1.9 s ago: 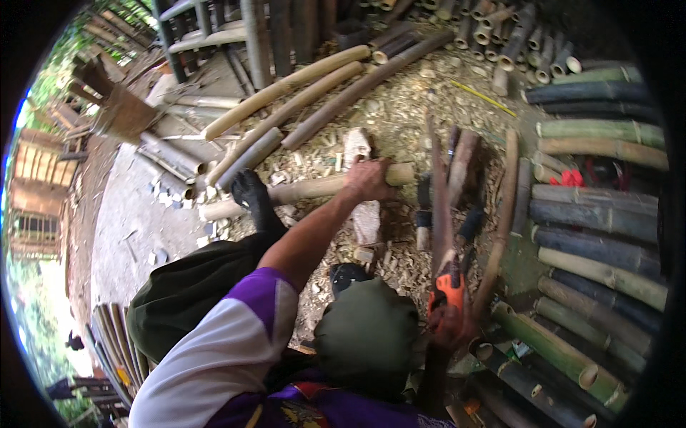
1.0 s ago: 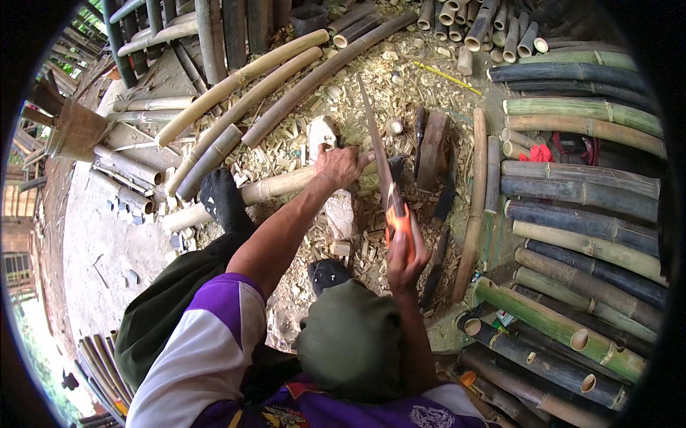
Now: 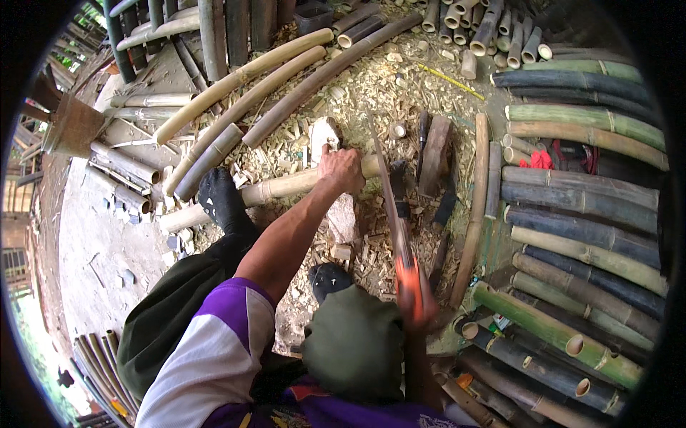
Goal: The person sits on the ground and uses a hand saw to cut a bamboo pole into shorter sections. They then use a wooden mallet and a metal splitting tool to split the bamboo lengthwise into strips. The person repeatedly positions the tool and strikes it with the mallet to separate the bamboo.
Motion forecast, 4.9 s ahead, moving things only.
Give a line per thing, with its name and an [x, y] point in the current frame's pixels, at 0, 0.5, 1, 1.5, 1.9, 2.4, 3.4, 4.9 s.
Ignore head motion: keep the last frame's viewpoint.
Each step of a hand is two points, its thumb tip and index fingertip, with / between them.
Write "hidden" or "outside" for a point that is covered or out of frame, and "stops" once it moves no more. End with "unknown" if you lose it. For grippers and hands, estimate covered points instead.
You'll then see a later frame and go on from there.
hand saw with orange handle: [397, 227] [404, 252] [394, 227] [440, 189] [435, 219] [428, 201] [480, 259] [409, 235]
pale bamboo pole: [274, 188] [277, 187] [269, 190] [272, 191] [265, 192] [248, 189] [274, 188] [283, 186]
left hand: [351, 177]/[353, 168] [351, 177]/[352, 169] [362, 180]/[357, 172] [361, 176]/[357, 162] [278, 179]/[276, 195] [268, 172]/[263, 174] [268, 186]/[268, 181] [384, 158]/[360, 156]
right hand: [403, 258]/[410, 233] [405, 284]/[408, 268] [408, 263]/[413, 245] [468, 297]/[459, 272] [469, 311]/[465, 287] [476, 307]/[477, 274] [493, 324]/[480, 309] [425, 299]/[426, 275]

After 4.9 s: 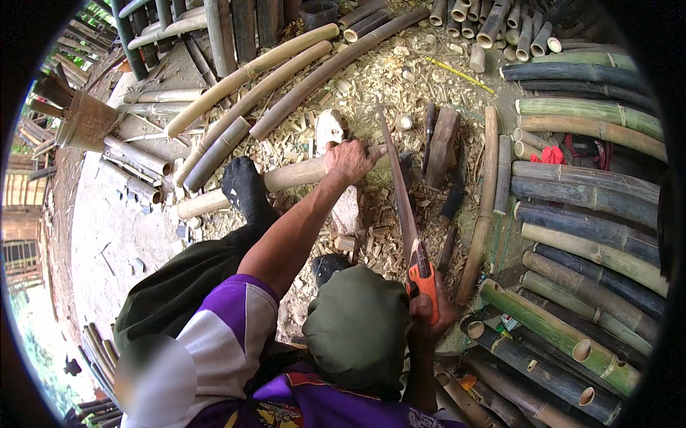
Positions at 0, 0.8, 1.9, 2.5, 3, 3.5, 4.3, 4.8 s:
hand saw with orange handle: [408, 225] [411, 240] [403, 165] [531, 224] [509, 222] stops
pale bamboo pole: [286, 177] [290, 176] [295, 175] [278, 179] [278, 179] [279, 185] [232, 168] [326, 185]
pale notched wooden block: [342, 187] [342, 187] [342, 187] [342, 187] [342, 187] [342, 187] [311, 172] [309, 153]
left hand: [388, 150]/[366, 149] [362, 168]/[363, 156] [360, 169]/[360, 159] [312, 147]/[323, 118] [279, 225]/[283, 212] [284, 185]/[293, 189] [245, 190]/[245, 176] [333, 209]/[334, 203]
right hand: [425, 291]/[427, 267] [417, 277]/[425, 260] [402, 209]/[412, 189] [520, 253]/[517, 247] [520, 247]/[532, 242] [347, 228]/[374, 200] [371, 200]/[364, 161] [420, 152]/[424, 146]

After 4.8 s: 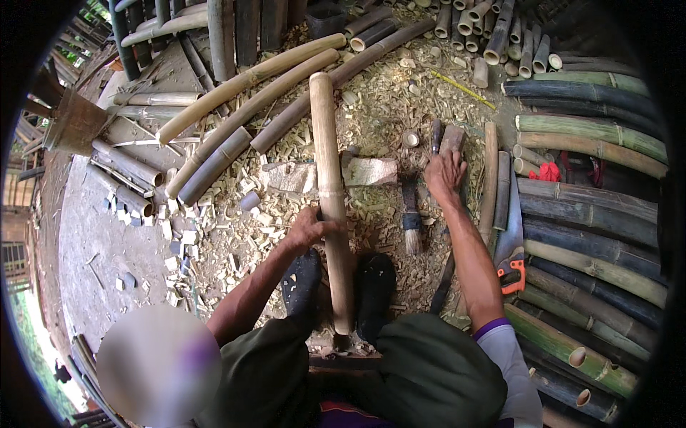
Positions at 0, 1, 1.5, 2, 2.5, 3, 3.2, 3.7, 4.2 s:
metal chisel with wooden handle: [435, 148] [322, 189] [336, 118] [330, 136] [325, 140] [327, 142] [328, 143] [315, 155] [307, 150]
wooden club mallet: [450, 152] [450, 152] [463, 168] [468, 144] [464, 125] [466, 115] [468, 113] [329, 92] [303, 63]
left hand: [339, 229]/[338, 220] [344, 169]/[345, 178] [370, 118]/[377, 118] [380, 133]/[369, 148] [374, 136]/[364, 149] [377, 138]/[365, 150] [378, 141]/[364, 152] [351, 137]/[345, 149] [347, 136]/[337, 150]
right hand: [425, 170]/[429, 163] [369, 229]/[378, 216] [453, 180]/[476, 177] [472, 166]/[458, 157] [466, 170]/[459, 149] [469, 169]/[456, 144] [471, 170]/[460, 141] [396, 137]/[377, 67] [369, 106]/[357, 46]

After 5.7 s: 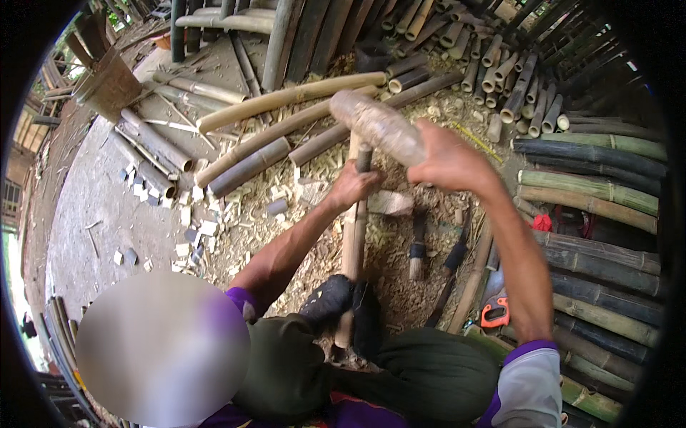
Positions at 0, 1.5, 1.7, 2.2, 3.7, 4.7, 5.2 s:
metal chisel with wooden handle: [361, 177] [406, 185] [408, 186] [397, 187] [391, 189] [395, 216] [395, 226]
wooden club mallet: [381, 128] [497, 224] [493, 224] [548, 200] [464, 127] [488, 201] [559, 195]
left hand: [383, 179]/[378, 186] [438, 197]/[422, 196] [438, 200]/[419, 190] [435, 193]/[415, 199] [410, 210]/[404, 209] [424, 221]/[412, 226] [425, 233]/[410, 237]
right hand: [416, 171]/[423, 135] [485, 244]/[475, 232] [483, 243]/[473, 232] [543, 227]/[539, 207] [464, 171]/[471, 149] [477, 229]/[475, 221] [547, 210]/[542, 200]

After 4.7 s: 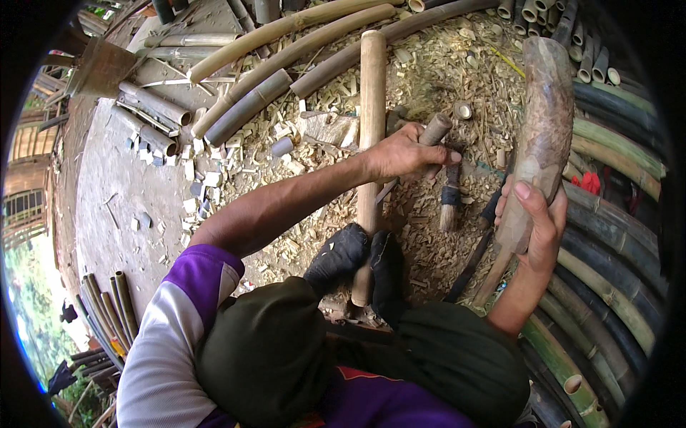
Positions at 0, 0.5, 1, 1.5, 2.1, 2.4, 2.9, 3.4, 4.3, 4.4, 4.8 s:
metal chisel with wooden handle: [417, 152] [416, 165] [398, 153] [412, 137] [396, 235] [418, 149] [421, 167] [416, 175] [406, 181] [411, 181] [404, 258]
wooden club mallet: [540, 144] [631, 160] [553, 90] [469, 96] [547, 150] [541, 153] [545, 155] [532, 159] [480, 127] [570, 112] [528, 132]
left hand: [454, 160]/[438, 166] [455, 177]/[436, 180] [432, 158]/[430, 141] [442, 153]/[434, 153] [402, 235]/[398, 232] [428, 173]/[425, 176] [461, 167]/[453, 166] [445, 189]/[434, 194] [432, 194]/[432, 189] [435, 197]/[442, 183] [410, 264]/[412, 258]
right hand: [524, 182]/[521, 168] [618, 177]/[609, 159] [550, 158]/[552, 117] [491, 153]/[510, 119] [529, 189]/[536, 160] [522, 202]/[531, 170] [522, 205]/[529, 178] [515, 207]/[522, 179] [503, 199]/[522, 138] [533, 194]/[545, 140] [523, 200]/[529, 159]

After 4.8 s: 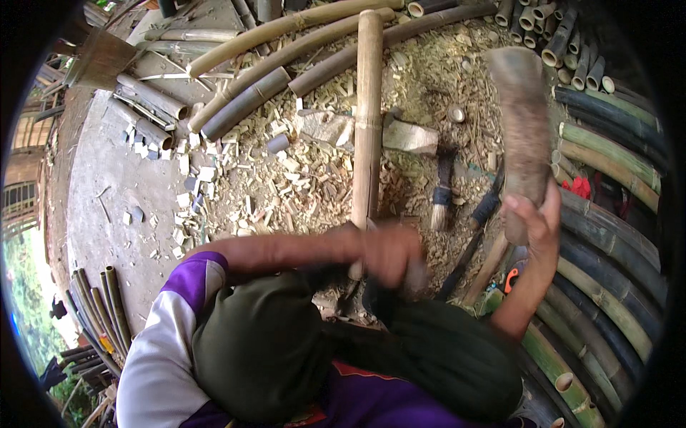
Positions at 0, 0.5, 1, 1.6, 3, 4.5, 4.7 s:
metal chisel with wooden handle: [399, 257] [409, 143] [305, 102] [331, 92] [306, 115] [321, 130] [321, 130]
wooden club mallet: [524, 139] [540, 165] [519, 165] [546, 114] [461, 71] [518, 61] [522, 60]
left hand: [405, 263]/[406, 257] [425, 172]/[423, 169] [285, 64]/[301, 75] [345, 58]/[345, 79] [318, 98]/[330, 119] [330, 95]/[331, 115] [331, 96]/[331, 115]
right hand: [517, 202]/[524, 164] [525, 211]/[539, 178] [503, 211]/[515, 180] [540, 179]/[557, 129] [472, 130]/[476, 82] [518, 134]/[523, 80] [520, 132]/[524, 77]

